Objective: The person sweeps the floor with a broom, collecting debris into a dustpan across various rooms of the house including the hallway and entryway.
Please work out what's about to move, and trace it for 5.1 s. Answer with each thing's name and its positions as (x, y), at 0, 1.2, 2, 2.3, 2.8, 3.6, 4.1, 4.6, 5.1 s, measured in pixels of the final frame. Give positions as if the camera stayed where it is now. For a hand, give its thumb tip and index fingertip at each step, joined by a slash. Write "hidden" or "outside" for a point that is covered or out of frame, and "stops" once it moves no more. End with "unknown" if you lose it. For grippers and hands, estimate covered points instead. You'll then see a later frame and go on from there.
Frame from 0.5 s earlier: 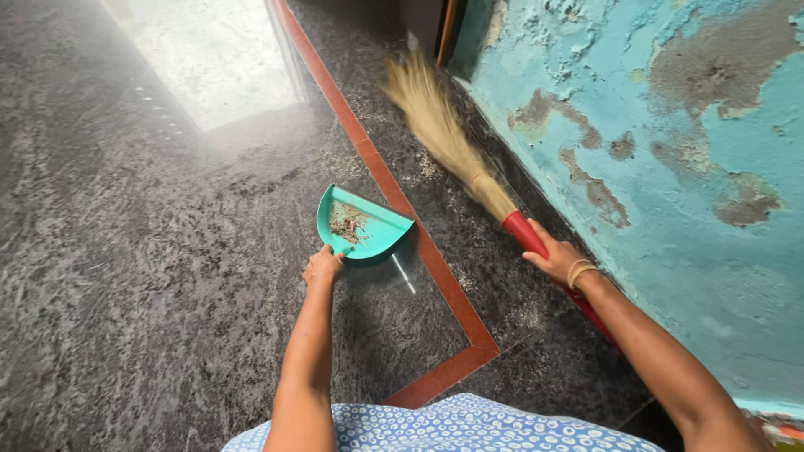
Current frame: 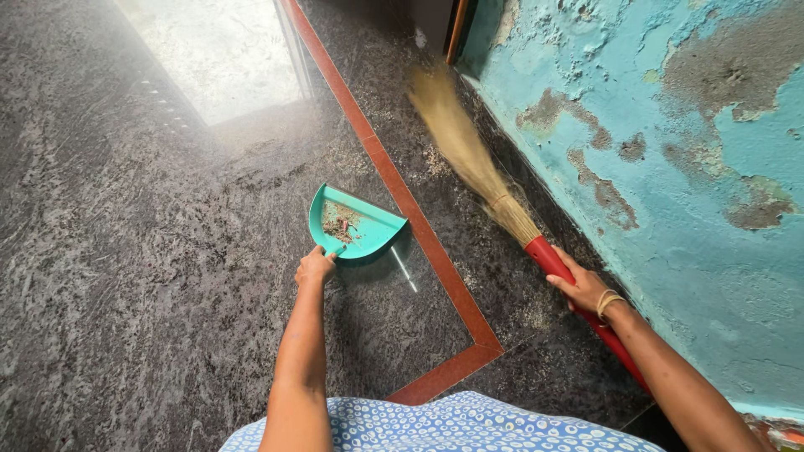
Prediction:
turquoise plastic dustpan: (353, 223) (251, 36) outside outside outside outside outside outside outside
grass broom with red handle: (530, 241) (511, 61) outside outside outside outside outside outside outside
left hand: (335, 254)/(323, 253) (225, 111)/(210, 110) outside outside outside outside outside outside outside
right hand: (548, 280)/(552, 246) (551, 102)/(535, 55) outside outside outside outside outside outside outside

